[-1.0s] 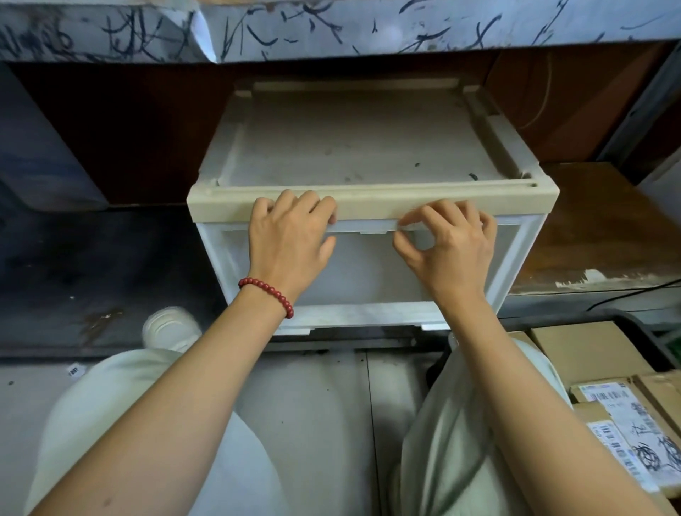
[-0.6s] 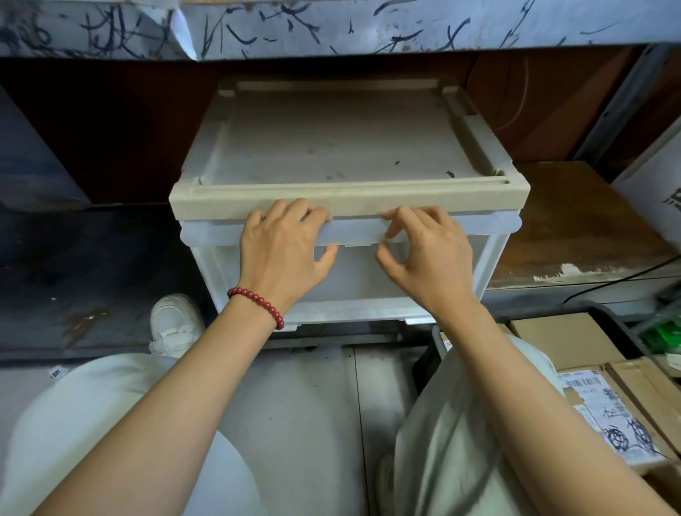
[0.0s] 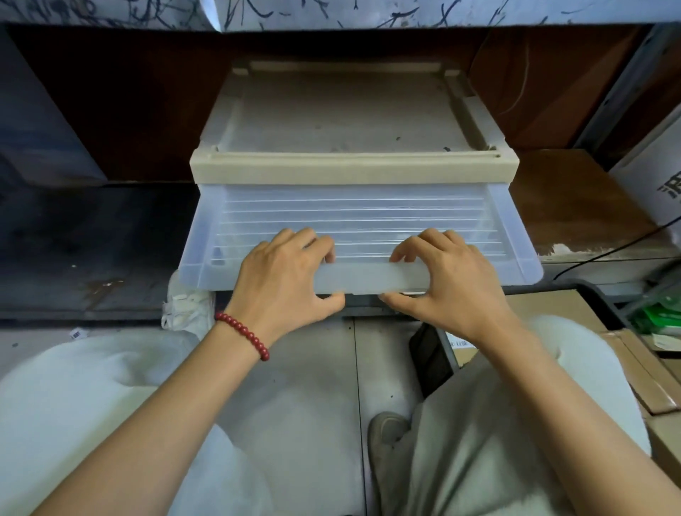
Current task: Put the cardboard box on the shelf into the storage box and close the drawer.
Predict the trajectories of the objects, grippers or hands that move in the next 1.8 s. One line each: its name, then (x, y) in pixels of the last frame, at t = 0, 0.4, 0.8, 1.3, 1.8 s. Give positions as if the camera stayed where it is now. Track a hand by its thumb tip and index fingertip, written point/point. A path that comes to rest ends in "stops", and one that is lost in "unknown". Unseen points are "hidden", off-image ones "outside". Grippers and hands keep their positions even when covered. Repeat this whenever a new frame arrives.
translucent ribbed storage box door: (360, 234) (361, 263) (353, 255) (355, 244) (356, 233)
left hand: (340, 294)/(327, 263) (334, 353)/(325, 318) (321, 354)/(320, 317) (317, 330)/(323, 304) (325, 302)/(324, 288)
right hand: (382, 294)/(394, 260) (381, 349)/(389, 309) (386, 356)/(389, 320) (378, 320)/(378, 299) (357, 296)/(368, 279)

